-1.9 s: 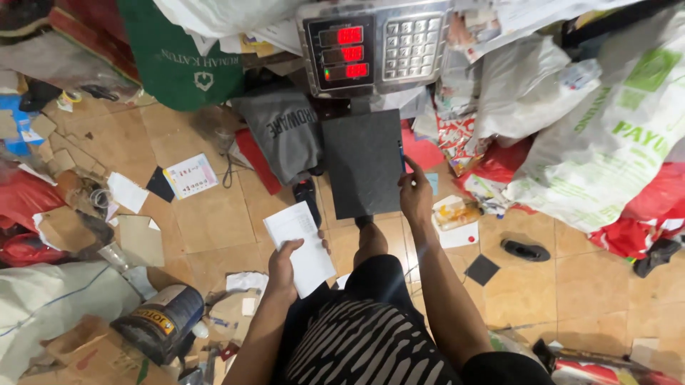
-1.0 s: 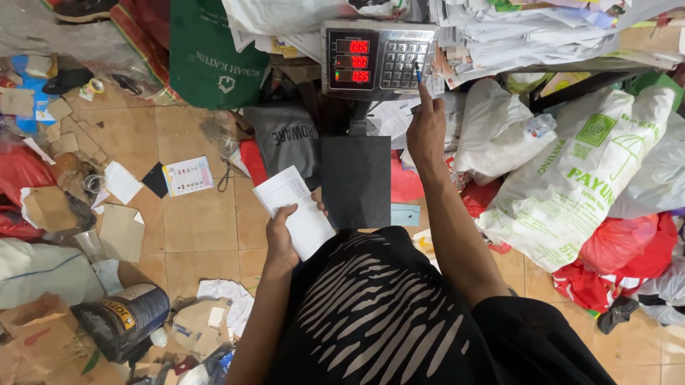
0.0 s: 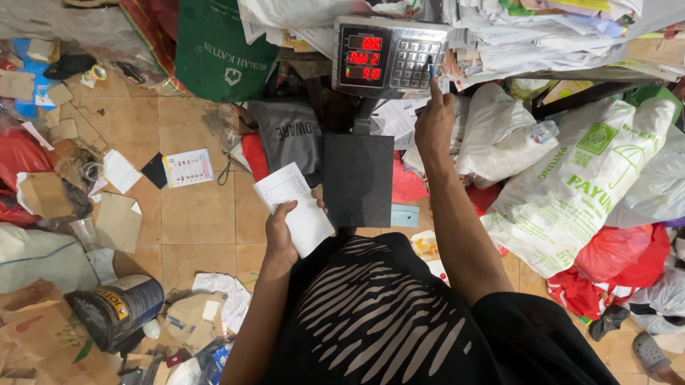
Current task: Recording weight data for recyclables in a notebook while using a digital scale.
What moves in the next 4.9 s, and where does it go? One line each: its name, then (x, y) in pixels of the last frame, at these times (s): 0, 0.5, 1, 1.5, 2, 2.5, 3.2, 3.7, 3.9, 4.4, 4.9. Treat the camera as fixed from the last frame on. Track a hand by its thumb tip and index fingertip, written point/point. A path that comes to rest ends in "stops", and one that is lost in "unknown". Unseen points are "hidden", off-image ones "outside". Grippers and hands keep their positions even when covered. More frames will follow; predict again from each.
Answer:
white lined notebook: (294, 209) (294, 211) (295, 212) (296, 213) (273, 229) (222, 248) (234, 293) (229, 285) (223, 278) (212, 254) (253, 225)
blue pencil: (431, 73) (435, 62) (437, 58) (430, 77) (379, 168) (349, 221) (283, 167) (268, 168) (272, 182) (326, 204) (399, 235)
gray bag with black lettering: (289, 136) (289, 136) (289, 136) (289, 136) (289, 136) (289, 136) (290, 153) (288, 147) (283, 139) stops
left hand: (295, 203)/(311, 191) (293, 205)/(313, 196) (295, 205)/(314, 195) (295, 207)/(312, 194) (273, 223)/(286, 208) (221, 243)/(237, 235) (230, 286)/(248, 282) (227, 279)/(246, 275) (220, 271)/(238, 265) (208, 248)/(226, 239) (247, 220)/(264, 200)
right hand: (432, 104)/(434, 77) (435, 98)/(438, 68) (437, 91)/(440, 64) (433, 108)/(436, 82) (390, 185)/(393, 184) (352, 235)/(358, 234) (274, 174)/(277, 181) (266, 178)/(273, 176) (266, 187)/(273, 191) (320, 231)/(324, 232) (399, 246)/(403, 250)

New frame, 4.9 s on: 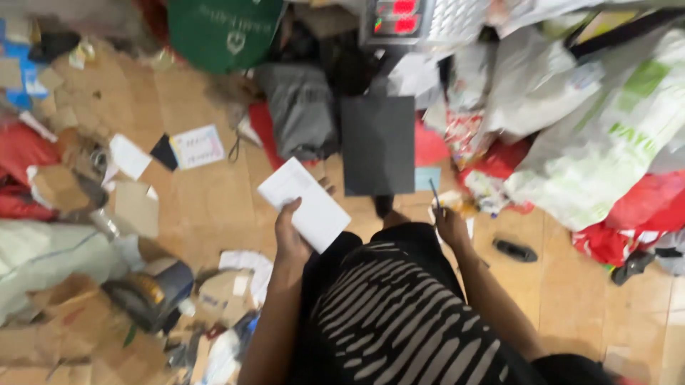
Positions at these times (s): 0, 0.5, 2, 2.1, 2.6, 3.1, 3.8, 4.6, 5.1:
white lined notebook: (304, 204) (403, 171) (420, 139) (426, 135) (418, 173) (436, 140) (578, 168) (561, 168) (536, 162)
blue pencil: (435, 196) (492, 214) (460, 128) (475, 126) hidden hidden hidden hidden hidden
white and green sack of plastic containers: (605, 134) (605, 134) (605, 134) (605, 134) (605, 134) (605, 134) (605, 134) (603, 129) (582, 126)
left hand: (299, 201)/(310, 177) (402, 172)/(396, 156) (421, 136)/(420, 131) (428, 133)/(429, 133) (419, 165)/(423, 161) (439, 135)/(436, 130) (586, 161)/(569, 167) (567, 158)/(549, 162) (544, 153)/(524, 158)
right hand: (436, 207)/(439, 211) (487, 225)/(488, 229) (439, 145)/(434, 140) (452, 144)/(445, 145) (412, 200)/(409, 187) (512, 159)/(507, 151) (660, 110)/(672, 108) (617, 135)/(628, 132) (674, 64)/outside

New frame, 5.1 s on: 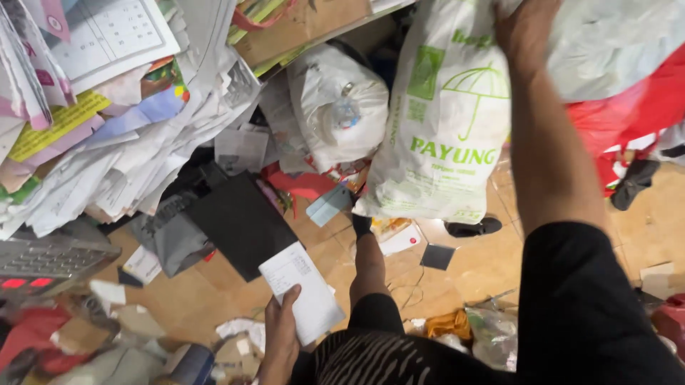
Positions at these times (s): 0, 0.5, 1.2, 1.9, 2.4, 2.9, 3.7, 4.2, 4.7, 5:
white lined notebook: (301, 292) (307, 290) (237, 350) outside outside outside outside outside outside outside
white and green sack of plastic containers: (447, 112) (430, 166) (392, 279) outside outside outside stops
left hand: (296, 288)/(298, 281) (300, 287)/(305, 283) (229, 356)/(240, 336) outside outside outside outside outside outside outside

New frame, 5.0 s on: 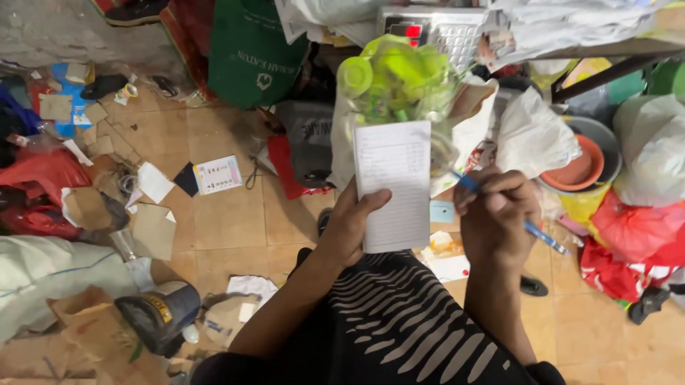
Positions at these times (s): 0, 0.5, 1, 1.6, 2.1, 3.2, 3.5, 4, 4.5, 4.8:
white lined notebook: (393, 186) (299, 187) (302, 167) (401, 180) (403, 180) (318, 212) (271, 207) (245, 205) (261, 214) (332, 203)
blue pencil: (508, 213) (401, 232) (527, 171) (501, 169) (510, 185) (476, 170) (505, 170) (430, 219) (453, 228) (492, 243)
left hand: (385, 194)/(388, 173) (264, 209)/(295, 177) (304, 183)/(309, 143) (414, 188)/(417, 161) (418, 189)/(415, 159) (324, 217)/(338, 189) (273, 214)/(298, 191) (247, 213)/(273, 193) (260, 220)/(289, 196) (335, 214)/(363, 189)
right hand: (500, 200)/(485, 189) (376, 219)/(371, 203) (511, 160)/(516, 148) (488, 169)/(489, 158) (494, 182)/(489, 175) (450, 172)/(464, 145) (490, 160)/(498, 148) (414, 201)/(426, 202) (436, 210)/(440, 210) (470, 215)/(477, 219)

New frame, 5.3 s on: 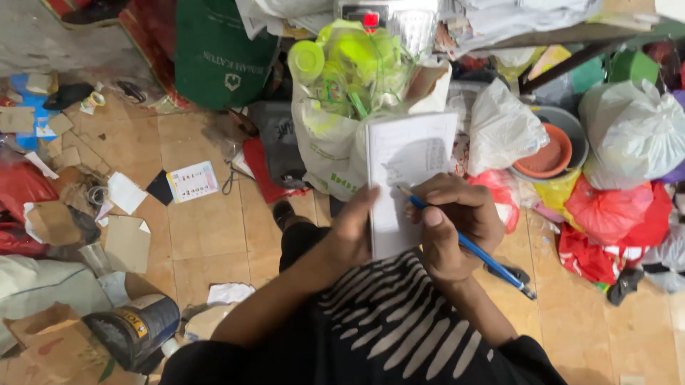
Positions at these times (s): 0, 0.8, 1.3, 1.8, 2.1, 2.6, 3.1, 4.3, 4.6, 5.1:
white lined notebook: (409, 180) (406, 185) (410, 187) (399, 183) (397, 166) (420, 149) (445, 162) (439, 163) stops
blue pencil: (467, 243) (456, 274) (461, 267) (501, 257) (482, 211) (479, 201) (518, 230) (496, 240) (500, 240) (496, 248)
left hand: (371, 185)/(404, 187) (351, 164)/(412, 151) (357, 172)/(414, 154) (341, 140)/(424, 138) (330, 132)/(417, 111) (398, 165)/(406, 157) (417, 185)/(424, 162) (412, 197)/(414, 156) stops
right hand: (430, 209)/(434, 200) (394, 223)/(411, 213) (398, 222)/(415, 215) (449, 196)/(465, 190) (428, 176)/(453, 146) (466, 155)/(484, 139) (451, 187)/(461, 181) (431, 196)/(449, 190) (434, 197)/(451, 191) (435, 201)/(452, 192)

